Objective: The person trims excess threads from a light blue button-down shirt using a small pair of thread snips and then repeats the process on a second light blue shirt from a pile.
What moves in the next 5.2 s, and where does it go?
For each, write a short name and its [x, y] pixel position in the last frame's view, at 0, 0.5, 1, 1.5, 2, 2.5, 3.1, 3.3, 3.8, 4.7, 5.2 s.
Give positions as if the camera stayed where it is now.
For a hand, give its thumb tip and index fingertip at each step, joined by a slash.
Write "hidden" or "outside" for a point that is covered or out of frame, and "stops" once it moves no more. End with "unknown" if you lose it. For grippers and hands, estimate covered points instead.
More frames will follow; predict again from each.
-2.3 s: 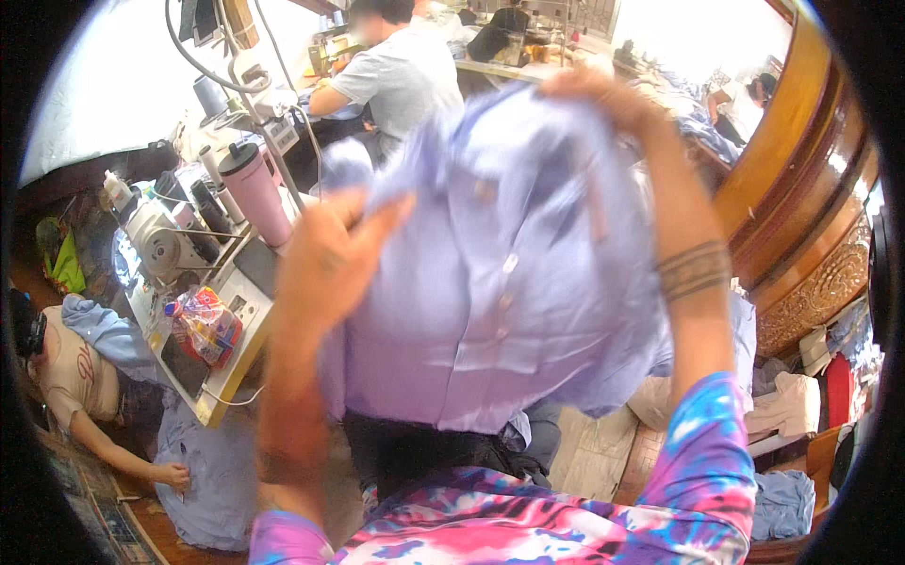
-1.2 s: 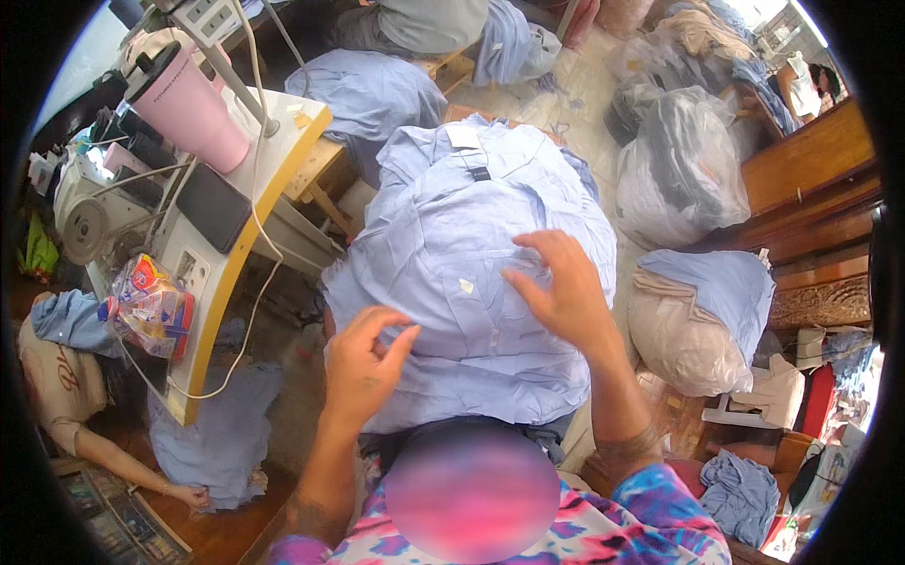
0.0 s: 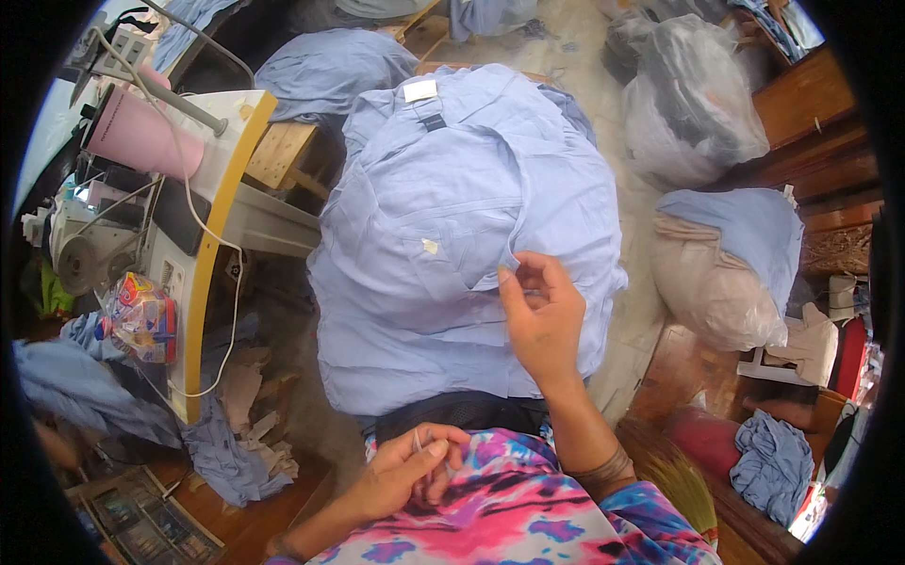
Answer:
light blue button-down shirt: [467, 254] [473, 225] [465, 216] [461, 220] [462, 219] [466, 217] [473, 185] [472, 188] [468, 218] stops
small red thread snips: [419, 446] [499, 275] [505, 255] [503, 263] [508, 256] [504, 246] [468, 231] [468, 237] [482, 283] stops
left hand: [435, 437]/[457, 430] [494, 284]/[507, 270] [516, 261]/[519, 258] [518, 264]/[517, 259] [516, 264]/[509, 247] [511, 252]/[509, 252] [510, 244]/[506, 233] [499, 248]/[502, 235] [502, 281]/[504, 264] [499, 282]/[506, 259] [495, 283]/[505, 261]
right hand: [499, 276]/[516, 261] [550, 260]/[530, 247] [555, 237]/[529, 246] [549, 248]/[529, 236] [548, 253]/[535, 239] [543, 256]/[531, 243] [533, 246]/[523, 237] [522, 258]/[524, 240] [517, 256]/[532, 240] [514, 260]/[523, 246] [514, 259]/[522, 246]

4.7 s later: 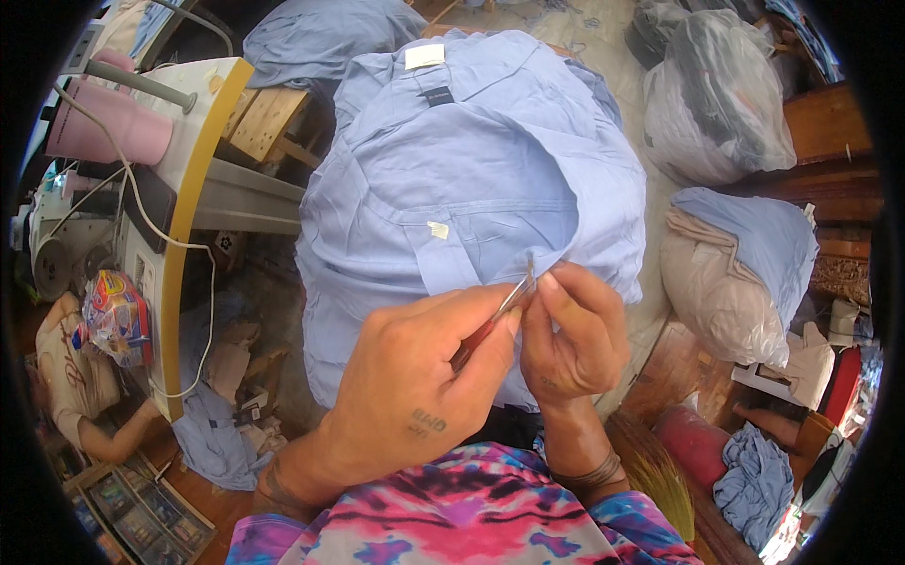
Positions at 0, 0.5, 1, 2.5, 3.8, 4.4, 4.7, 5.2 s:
light blue button-down shirt: [470, 229] [468, 230] [464, 231] [476, 195] [466, 217] [475, 222] stops
small red thread snips: [492, 319] [489, 318] [484, 318] [482, 284] [471, 315] [454, 328] [471, 317] [481, 315]
left hand: [507, 322]/[519, 290] [503, 323]/[517, 291] [501, 322]/[512, 298] [515, 284]/[520, 266] [484, 293]/[493, 281] [475, 327]/[488, 308] [463, 320]/[480, 303] [468, 321]/[483, 303]
right hand: [526, 283]/[541, 274] [526, 280]/[540, 274] [525, 281]/[538, 276] [521, 289]/[541, 245] [523, 278]/[535, 265] [529, 284]/[540, 282] [528, 290]/[541, 288] [527, 290]/[541, 291]

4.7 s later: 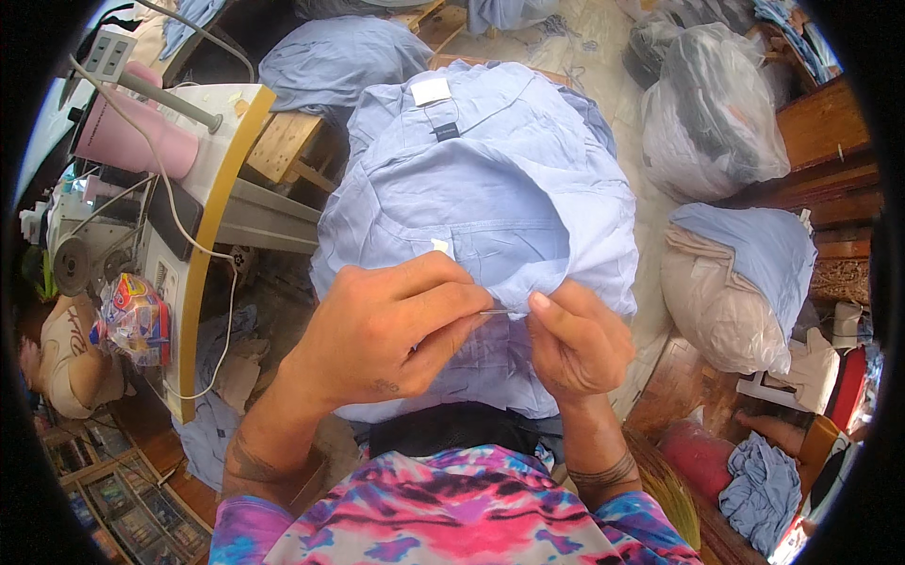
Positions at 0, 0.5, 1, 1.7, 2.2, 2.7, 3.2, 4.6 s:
light blue button-down shirt: [475, 240] [476, 236] [475, 235] [487, 235] [486, 240] [480, 241] [477, 238] [430, 244]
small red thread snips: [474, 318] [482, 317] [493, 311] [482, 303] [498, 309] [499, 332] [477, 318] [386, 285]
left hand: [467, 321]/[481, 305] [471, 323]/[484, 306] [493, 317]/[498, 302] [512, 313]/[504, 310] [525, 318]/[520, 316] [501, 285]/[522, 326] [494, 292]/[508, 300] [423, 300]/[417, 281]
right hand: [524, 297]/[533, 292] [523, 297]/[534, 295] [521, 300]/[533, 291] [539, 322]/[555, 284] [542, 310]/[532, 296] [540, 305]/[530, 299] [552, 295]/[545, 288] [457, 303]/[450, 292]

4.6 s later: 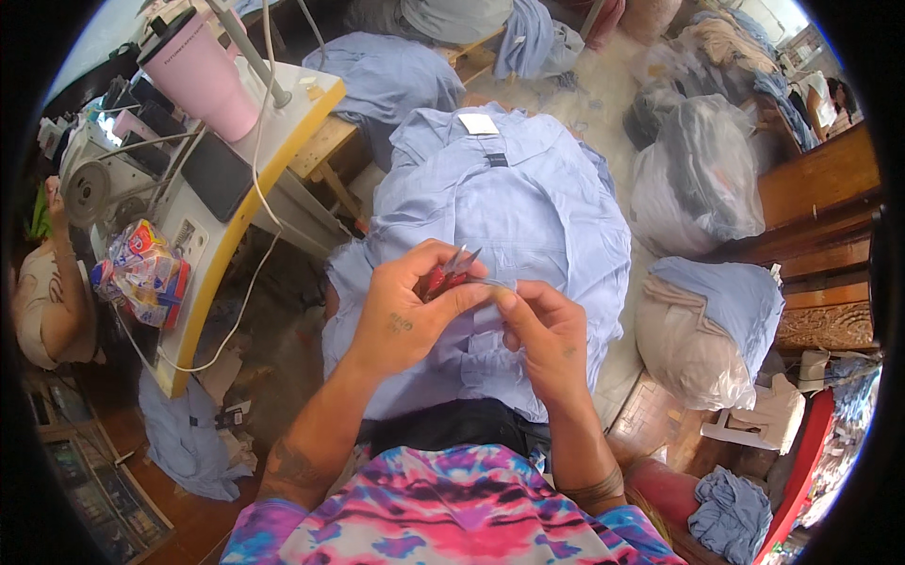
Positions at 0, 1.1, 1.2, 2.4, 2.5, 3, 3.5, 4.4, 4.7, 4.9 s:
small red thread snips: [447, 275] [482, 323] [482, 324] [478, 325] [477, 325] [473, 318] [466, 283] [437, 284] [429, 294] [466, 324]
left hand: [479, 291]/[474, 276] [505, 326]/[503, 312] [505, 326]/[502, 313] [490, 331]/[493, 316] [490, 331]/[493, 317] [497, 326]/[489, 319] [501, 303]/[498, 284] [482, 298]/[478, 288] [476, 311]/[469, 296] [500, 334]/[495, 316]
right hand: [503, 298]/[494, 291] [528, 323]/[516, 312] [528, 323]/[516, 312] [525, 322]/[513, 316] [524, 324]/[512, 317] [521, 322]/[509, 316] [516, 315]/[502, 303] [507, 320]/[510, 311] [500, 345]/[503, 335] [518, 344]/[487, 337]

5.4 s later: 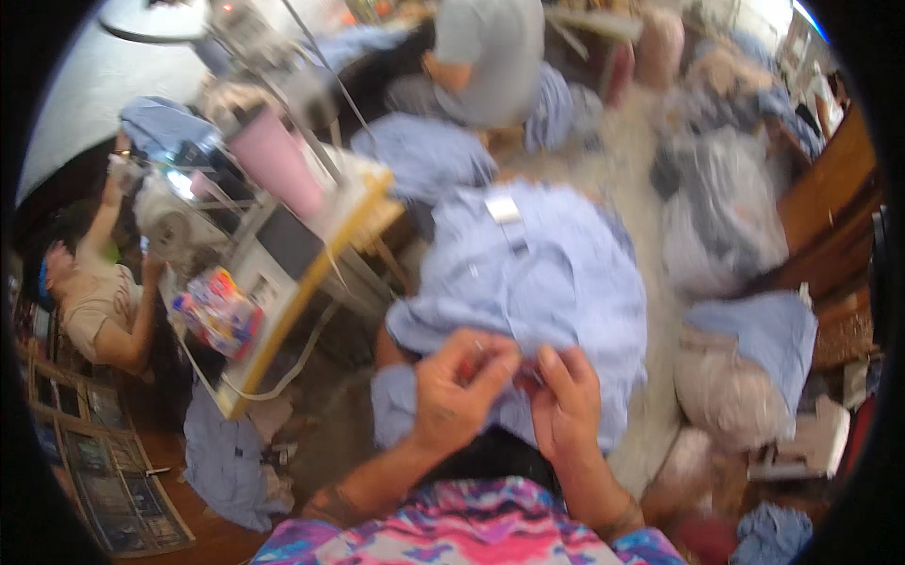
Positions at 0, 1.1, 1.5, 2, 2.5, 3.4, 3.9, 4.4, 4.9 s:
light blue button-down shirt: [520, 304] [483, 307] [524, 318] [513, 320] [512, 322] [512, 317] stops
small red thread snips: [470, 364] [469, 364] [473, 383] [482, 394] [485, 393] [477, 391] [466, 380] stops
left hand: [514, 361]/[511, 351] [511, 360]/[512, 353] [504, 379]/[502, 365] [500, 393]/[502, 382] [494, 393]/[498, 384] [496, 391]/[497, 382] [494, 381]/[496, 368] [499, 376]/[494, 358] [490, 384]/[489, 369]
right hand: [548, 355]/[540, 348] [525, 371]/[518, 356] [527, 389]/[523, 375] [523, 392]/[521, 381] [523, 393]/[524, 385] [524, 388]/[523, 377] [525, 378]/[528, 368] [507, 379]/[512, 368] [521, 376]/[510, 349]

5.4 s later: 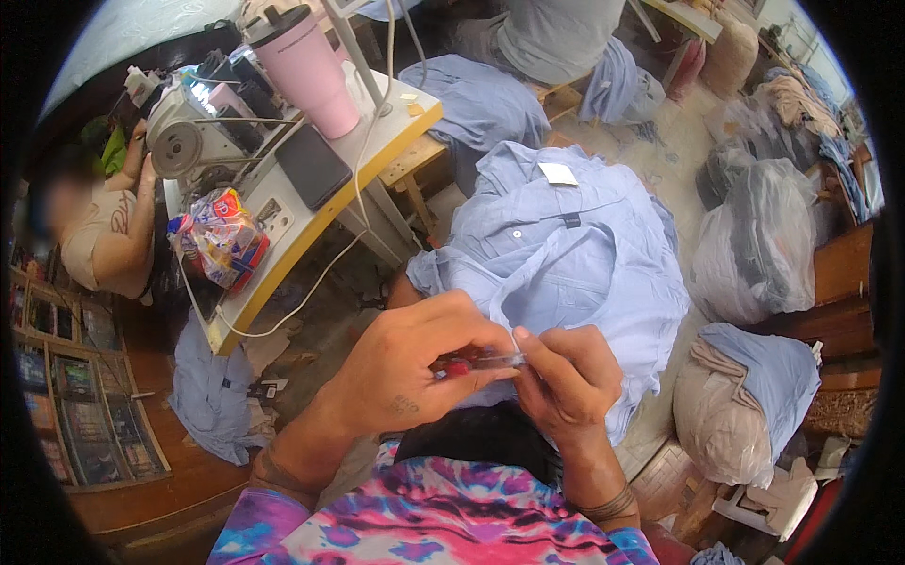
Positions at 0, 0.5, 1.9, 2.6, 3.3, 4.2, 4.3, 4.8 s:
light blue button-down shirt: [552, 285] [549, 286] [502, 271] [504, 281] [519, 283] [553, 306] stops
small red thread snips: [467, 366] [461, 344] [509, 345] [481, 347] [482, 326] [495, 337] [496, 338] [500, 353]
left hand: [500, 376]/[498, 349] [484, 355]/[485, 336] [502, 356]/[499, 321] [493, 350]/[496, 337] [508, 359]/[512, 334] [531, 346]/[533, 331] [530, 344]/[533, 328] [522, 351]/[535, 336]
right hand: [517, 358]/[520, 332] [504, 345]/[508, 325] [519, 330]/[525, 315] [529, 342]/[528, 333] [529, 348]/[539, 337] [559, 346]/[548, 337] [552, 348]/[546, 337] [544, 360]/[544, 347]

